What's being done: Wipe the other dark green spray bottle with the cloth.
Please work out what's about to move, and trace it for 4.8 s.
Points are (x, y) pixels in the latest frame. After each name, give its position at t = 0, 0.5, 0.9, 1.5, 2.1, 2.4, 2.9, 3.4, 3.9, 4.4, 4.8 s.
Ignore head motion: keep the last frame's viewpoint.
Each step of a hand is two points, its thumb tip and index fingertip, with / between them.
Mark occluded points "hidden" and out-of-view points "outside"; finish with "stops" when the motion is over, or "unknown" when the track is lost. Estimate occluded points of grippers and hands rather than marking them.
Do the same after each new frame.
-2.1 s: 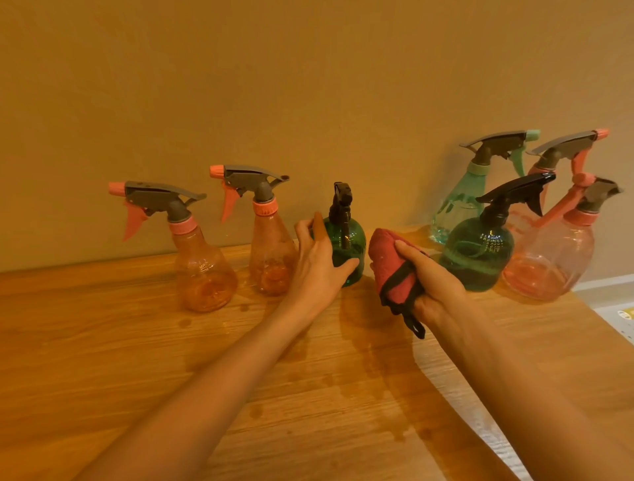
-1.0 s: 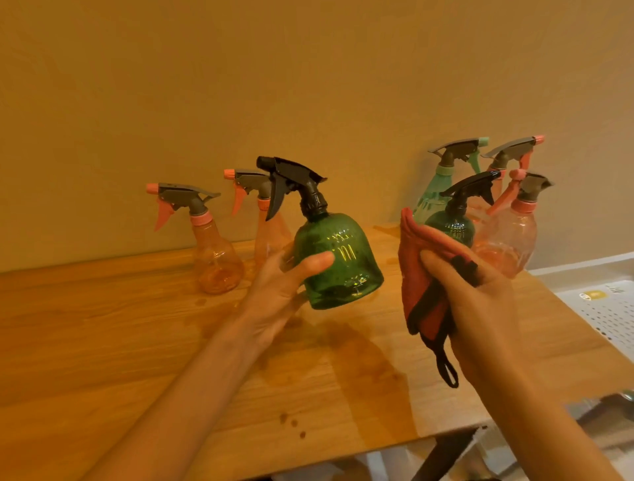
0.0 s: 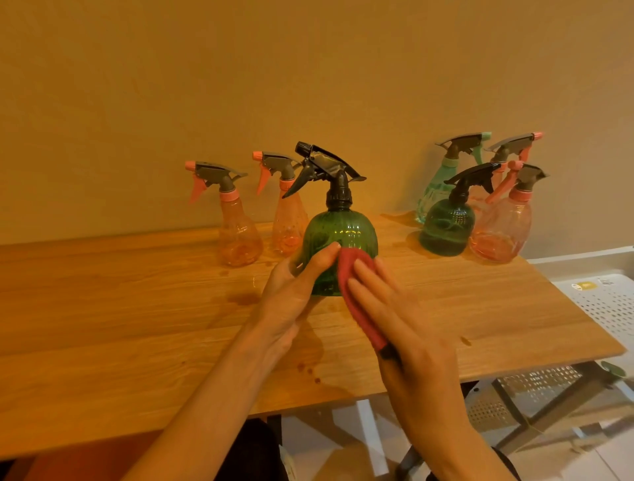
dark green spray bottle: (340, 232) (333, 226) (335, 237) (338, 243) (337, 245) (343, 238) (336, 236) (339, 236) (337, 237) (340, 241) (339, 250)
red cloth with black trim: (359, 296) (354, 279) (367, 262) (369, 230) (365, 269) (357, 314) (366, 324) (374, 290) (367, 321) (365, 318) (374, 239)
left hand: (339, 260)/(342, 247) (340, 238)/(337, 237) (345, 252)/(341, 241) (342, 265)/(333, 236) (349, 270)/(340, 241) (341, 262)/(347, 249) (333, 256)/(338, 244) (339, 257)/(341, 243) (345, 253)/(339, 242) (345, 257)/(342, 248) (335, 271)/(337, 255)
right hand: (363, 316)/(352, 272) (352, 300)/(347, 258) (361, 279)/(358, 233) (368, 239)/(354, 207) (368, 291)/(354, 248) (365, 325)/(351, 289) (369, 340)/(361, 301) (366, 310)/(362, 266) (365, 339)/(357, 298) (365, 338)/(357, 295) (369, 236)/(354, 208)

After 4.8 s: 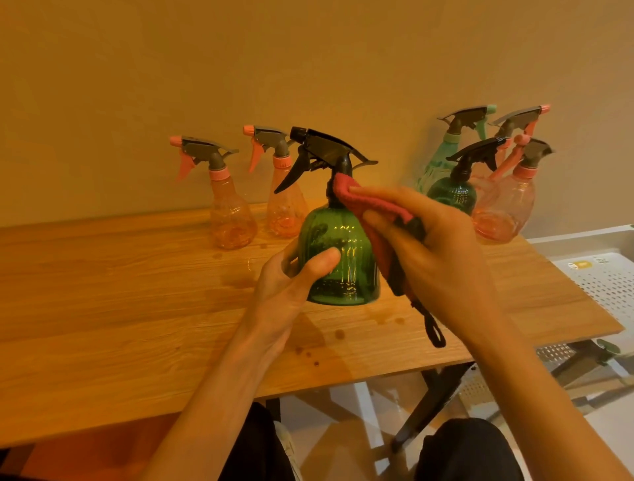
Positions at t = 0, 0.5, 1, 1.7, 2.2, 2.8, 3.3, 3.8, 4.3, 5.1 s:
dark green spray bottle: (338, 230) (338, 228) (330, 219) (336, 222) (335, 224) (340, 224) (345, 229) (348, 233) (339, 221) (342, 218)
red cloth with black trim: (375, 218) (369, 219) (362, 317) (374, 250) (371, 273) (379, 245) (381, 219) (387, 222) (369, 310) (375, 276)
left hand: (334, 253)/(336, 236) (334, 250)/(334, 235) (326, 241)/(329, 229) (346, 252)/(333, 229) (348, 252)/(326, 224) (347, 256)/(329, 223) (353, 263)/(334, 222) (352, 270)/(335, 226) (342, 254)/(324, 218) (348, 254)/(337, 223)
right hand: (370, 214)/(354, 185) (370, 227)/(359, 188) (365, 334)/(352, 294) (369, 270)/(366, 228) (365, 291)/(365, 248) (375, 262)/(373, 218) (380, 228)/(367, 191) (386, 231)/(373, 194) (371, 328)/(360, 288) (368, 294)/(365, 254)

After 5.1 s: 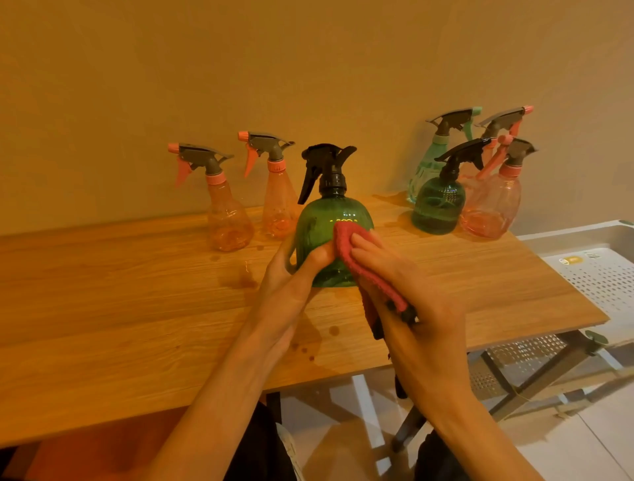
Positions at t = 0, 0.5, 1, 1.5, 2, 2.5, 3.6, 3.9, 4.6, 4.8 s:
dark green spray bottle: (333, 217) (335, 219) (344, 222) (347, 231) (349, 227) (346, 225) (351, 230) (346, 222) (348, 229) (357, 234)
red cloth with black trim: (364, 270) (372, 250) (382, 250) (380, 211) (391, 239) (383, 256) (386, 229) (365, 307) (376, 242) (383, 199)
left hand: (338, 250)/(329, 222) (344, 252)/(327, 213) (353, 257)/(332, 213) (350, 268)/(331, 213) (353, 262)/(338, 213) (349, 259)/(336, 214) (354, 256)/(338, 221) (342, 249)/(331, 216) (351, 260)/(338, 217) (355, 269)/(342, 221)
right hand: (357, 287)/(354, 250) (371, 267)/(368, 227) (375, 266)/(376, 229) (382, 224)/(372, 194) (392, 253)/(385, 217) (387, 266)/(378, 232) (384, 246)/(381, 210) (365, 323)/(359, 283) (377, 262)/(373, 220) (388, 215)/(382, 179)

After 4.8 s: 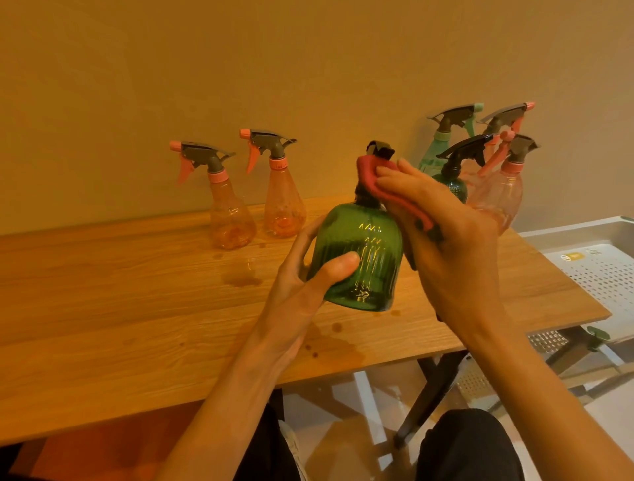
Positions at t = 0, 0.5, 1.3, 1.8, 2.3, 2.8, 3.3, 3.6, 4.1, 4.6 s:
dark green spray bottle: (360, 231) (360, 230) (352, 213) (348, 215) (345, 213) (347, 212) (355, 225) (354, 229) (347, 222) (343, 216)
red cloth with black trim: (385, 195) (390, 218) (376, 270) (371, 292) (370, 287) (372, 286) (382, 194) (386, 211) (382, 248) (385, 284)
left hand: (358, 265)/(344, 218) (358, 264)/(345, 218) (342, 237)/(340, 223) (349, 237)/(334, 209) (340, 239)/(330, 209) (341, 240)/(336, 222) (354, 267)/(342, 214) (356, 268)/(341, 217) (350, 259)/(337, 215) (333, 244)/(336, 226)
right hand: (391, 211)/(384, 176) (397, 230)/(386, 197) (376, 285)/(370, 249) (373, 308)/(365, 270) (375, 301)/(363, 265) (373, 298)/(368, 262) (388, 206)/(382, 169) (389, 217)/(376, 191) (384, 257)/(376, 223) (383, 298)/(375, 264)

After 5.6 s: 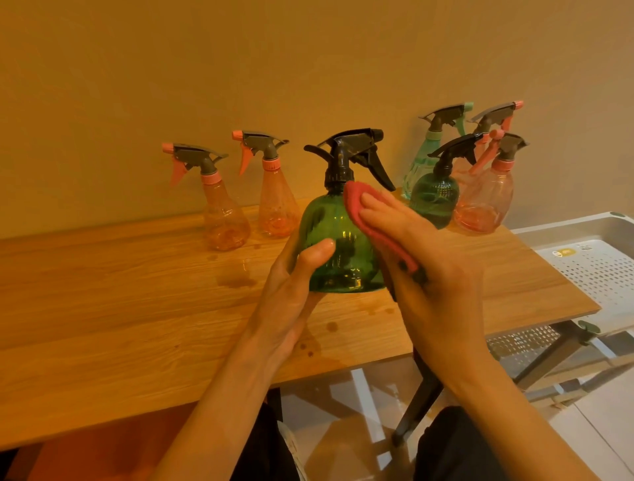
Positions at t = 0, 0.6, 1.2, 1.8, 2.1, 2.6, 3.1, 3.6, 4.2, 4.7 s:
dark green spray bottle: (339, 219) (343, 226) (349, 232) (334, 218) (332, 214) (330, 225) (332, 222) (326, 221) (343, 234) (328, 220)
red cloth with black trim: (372, 230) (372, 210) (387, 219) (359, 295) (384, 282) (367, 265) (357, 291) (354, 262) (372, 218) (355, 304)
left hand: (334, 244)/(335, 227) (338, 262)/(335, 223) (342, 265)/(338, 223) (323, 242)/(327, 227) (326, 232)/(336, 225) (333, 244)/(340, 235) (327, 237)/(331, 226) (329, 239)/(323, 220) (340, 257)/(335, 227) (324, 238)/(327, 225)
right hand: (371, 252)/(364, 208) (374, 220)/(358, 189) (392, 216)/(371, 192) (369, 306)/(351, 273) (386, 294)/(376, 258) (365, 281)/(357, 241) (361, 297)/(349, 265) (355, 276)/(346, 238) (375, 224)/(360, 196) (359, 316)/(346, 283)

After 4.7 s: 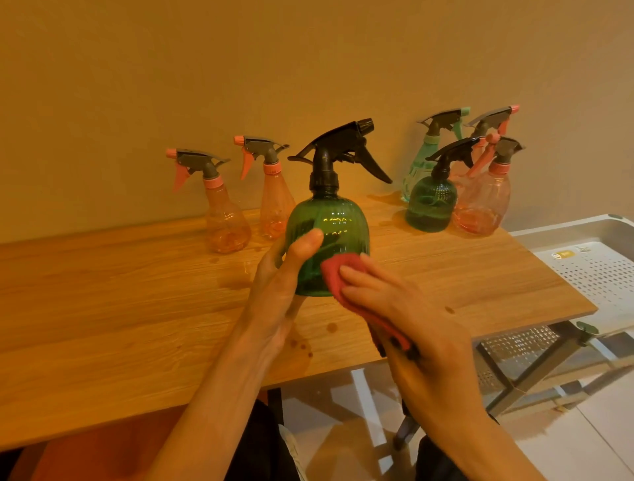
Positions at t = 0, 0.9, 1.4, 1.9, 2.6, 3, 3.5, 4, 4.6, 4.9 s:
dark green spray bottle: (327, 222) (341, 232) (346, 234) (339, 218) (349, 230) (343, 238) (350, 243) (352, 241) (353, 238) (363, 246)
red cloth with black trim: (354, 303) (379, 218) (392, 223) (385, 301) (404, 237) (412, 263) (371, 218) (368, 213) (380, 209) (372, 184)
left hand: (323, 239)/(327, 227) (337, 264)/(346, 250) (339, 260)/(349, 248) (339, 245)/(344, 237) (348, 265)/(347, 235) (356, 275)/(332, 231) (369, 288)/(336, 230) (375, 287)/(334, 228) (375, 286)/(336, 226) (391, 294)/(344, 227)
right hand: (358, 315)/(344, 283) (375, 222)/(363, 193) (388, 227)/(376, 195) (378, 311)/(373, 278) (402, 235)/(396, 199) (405, 268)/(400, 233) (375, 243)/(365, 208) (377, 238)/(366, 205) (386, 233)/(375, 196) (380, 212)/(372, 178)

